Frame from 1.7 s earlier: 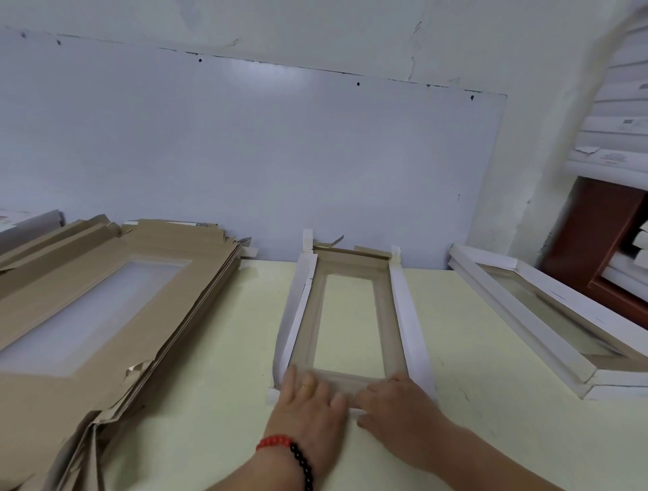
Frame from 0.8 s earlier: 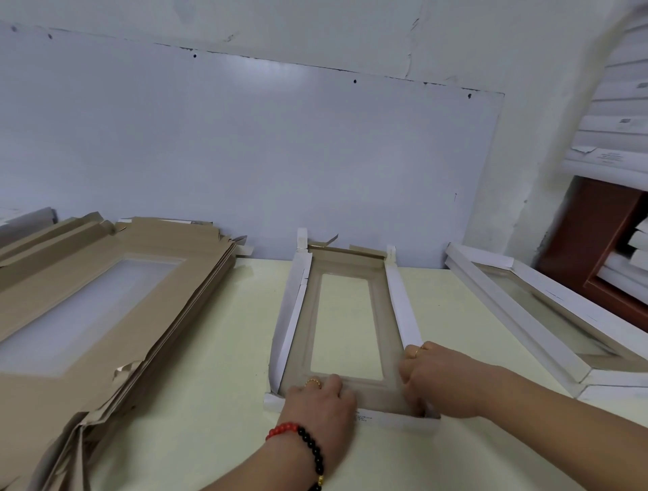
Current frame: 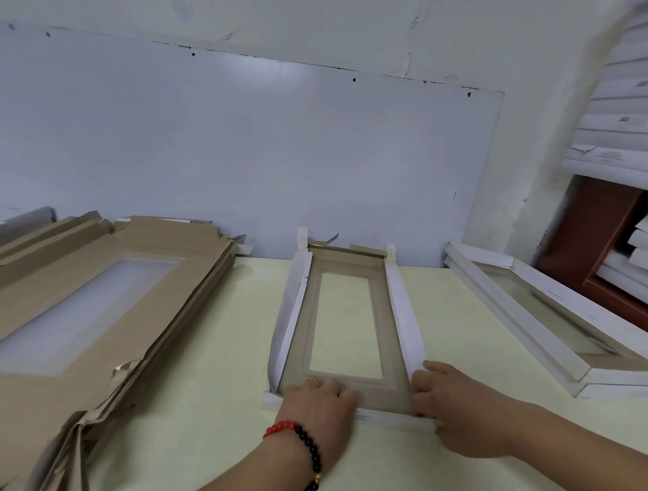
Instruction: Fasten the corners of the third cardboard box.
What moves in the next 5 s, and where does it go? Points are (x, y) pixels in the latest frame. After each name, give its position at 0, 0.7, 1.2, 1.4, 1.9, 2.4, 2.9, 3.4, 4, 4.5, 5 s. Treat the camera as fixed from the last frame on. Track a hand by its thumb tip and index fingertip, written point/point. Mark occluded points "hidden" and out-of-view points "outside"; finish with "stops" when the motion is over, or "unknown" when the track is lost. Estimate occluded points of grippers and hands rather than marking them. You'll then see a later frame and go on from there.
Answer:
white folded cardboard box with window: (345, 326) (348, 323) (346, 326) (345, 327) (366, 331) (367, 329) (353, 332) (357, 334) (362, 332) stops
left hand: (330, 406)/(341, 399) (296, 390)/(306, 385) (379, 440)/(385, 392) (396, 433)/(379, 411) (310, 470)/(310, 436) (231, 352)/(246, 353) (381, 385)/(382, 380) (315, 365)/(332, 364) (304, 366)/(325, 359) (301, 389)/(322, 387) (296, 401)/(326, 390)
right hand: (430, 417)/(412, 412) (414, 412)/(388, 397) (376, 422)/(366, 414) (417, 434)/(395, 434) (420, 366)/(414, 370) (440, 367)/(446, 373) (390, 385)/(392, 391) (498, 338)/(505, 326) (457, 375)/(465, 367) (440, 372)/(424, 348) (382, 450)/(366, 410)

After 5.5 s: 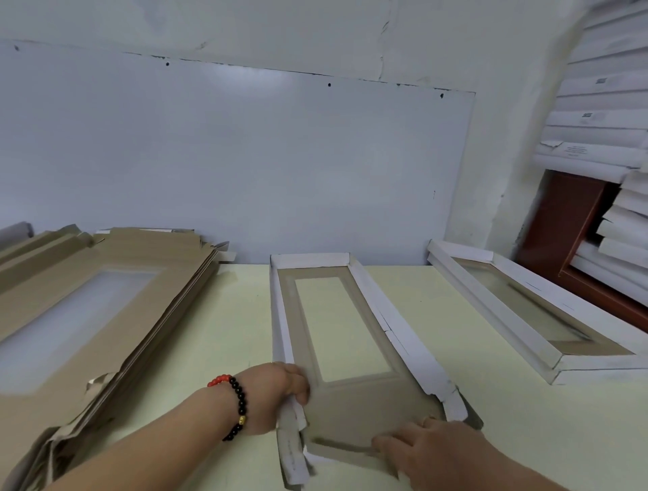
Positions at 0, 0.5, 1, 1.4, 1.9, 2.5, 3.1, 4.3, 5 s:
left hand: (284, 404)/(308, 393) (282, 396)/(304, 392) (315, 441)/(305, 436) (325, 406)/(324, 403) (337, 465)/(318, 433) (330, 437)/(313, 432) (291, 450)/(326, 412) (301, 376)/(299, 328) (323, 399)/(317, 395)

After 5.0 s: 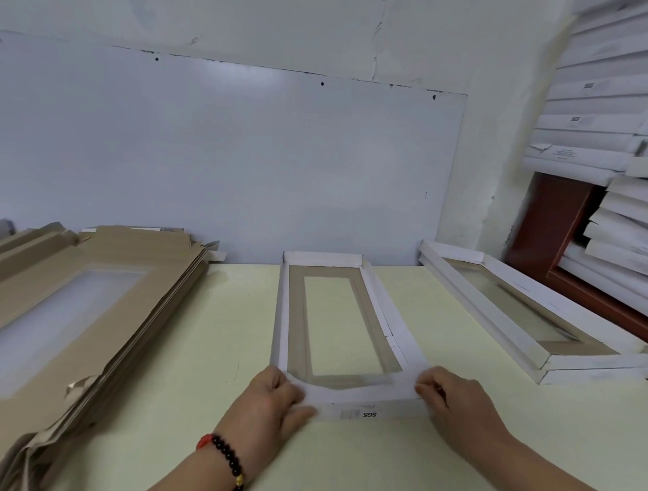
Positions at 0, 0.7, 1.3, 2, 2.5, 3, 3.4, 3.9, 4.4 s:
left hand: (313, 401)/(307, 397) (315, 404)/(327, 401) (325, 433)/(330, 442) (332, 403)/(344, 398) (335, 405)/(344, 398) (333, 411)/(344, 402) (332, 409)/(342, 399) (331, 413)/(340, 403) (330, 408)/(343, 399)
right hand: (418, 387)/(421, 395) (382, 447)/(386, 431) (376, 440)/(378, 422) (427, 375)/(395, 370) (408, 359)/(391, 368) (402, 406)/(388, 406) (411, 407)/(394, 406) (409, 412)/(387, 405) (411, 410)/(407, 408)

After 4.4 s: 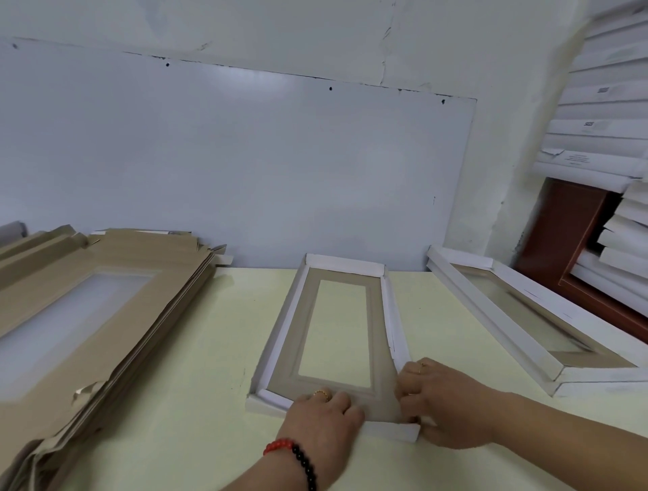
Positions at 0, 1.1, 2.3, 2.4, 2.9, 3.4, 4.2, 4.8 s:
left hand: (337, 417)/(350, 408) (323, 422)/(319, 411) (325, 415)/(340, 412) (326, 414)/(344, 409) (323, 420)/(344, 426) (328, 435)/(347, 440) (360, 444)/(356, 431) outside/(324, 464)
right hand: (420, 422)/(416, 419) (431, 405)/(414, 410) (380, 420)/(371, 419) (391, 448)/(385, 445) (384, 423)/(371, 416) (365, 449)/(353, 443) (366, 464)/(376, 454) (362, 432)/(346, 421)

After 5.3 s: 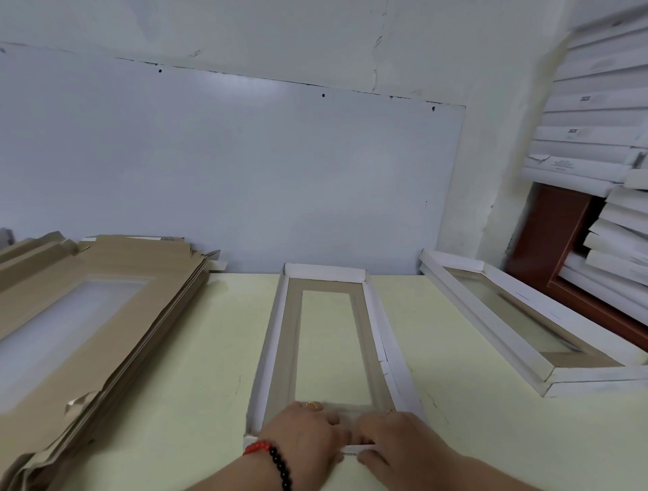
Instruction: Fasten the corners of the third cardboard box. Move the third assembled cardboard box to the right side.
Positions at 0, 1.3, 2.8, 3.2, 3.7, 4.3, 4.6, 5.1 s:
white folded cardboard box with window: (330, 346) (350, 344) (334, 364) (341, 363) (470, 277) (552, 281) (541, 300) (526, 297)
left hand: (346, 438)/(351, 425) outside/(284, 459) (210, 409)/(178, 360) (198, 377)/(165, 356) (219, 380)/(185, 351) (232, 395)/(200, 355) (232, 398)/(205, 360) (232, 400)/(228, 362)
right hand: (356, 439)/(346, 428) (379, 386)/(377, 383) (474, 421)/(490, 416) (482, 432)/(464, 396) (557, 338)/(560, 311) (575, 333)/(589, 311) (555, 348)/(570, 321) (526, 335)/(552, 310)

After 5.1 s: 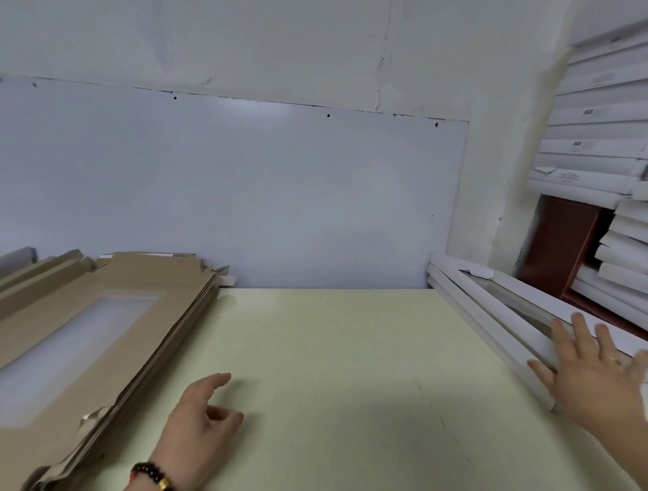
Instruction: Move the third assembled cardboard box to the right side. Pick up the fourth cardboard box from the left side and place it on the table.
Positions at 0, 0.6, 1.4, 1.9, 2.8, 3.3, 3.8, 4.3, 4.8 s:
flat brown cardboard box blank with window: (69, 354) (68, 353) (59, 354) (63, 354) (68, 352) (68, 347) (93, 253) (269, 303) (355, 369)
left hand: (238, 416)/(235, 378) (161, 368)/(144, 378) (117, 356)/(110, 382) (127, 342)/(117, 359) (141, 352)/(121, 372) (102, 355)/(107, 346) (122, 256)/(111, 262) (284, 320)/(298, 317) (354, 450)/(352, 425)
right hand: (536, 352)/(562, 326) (473, 433)/(480, 402) (475, 437)/(474, 401) (478, 439)/(475, 403) (482, 444)/(475, 402) (481, 438)/(474, 397) (481, 439)/(474, 399) (490, 434)/(495, 380) (494, 434)/(455, 390)

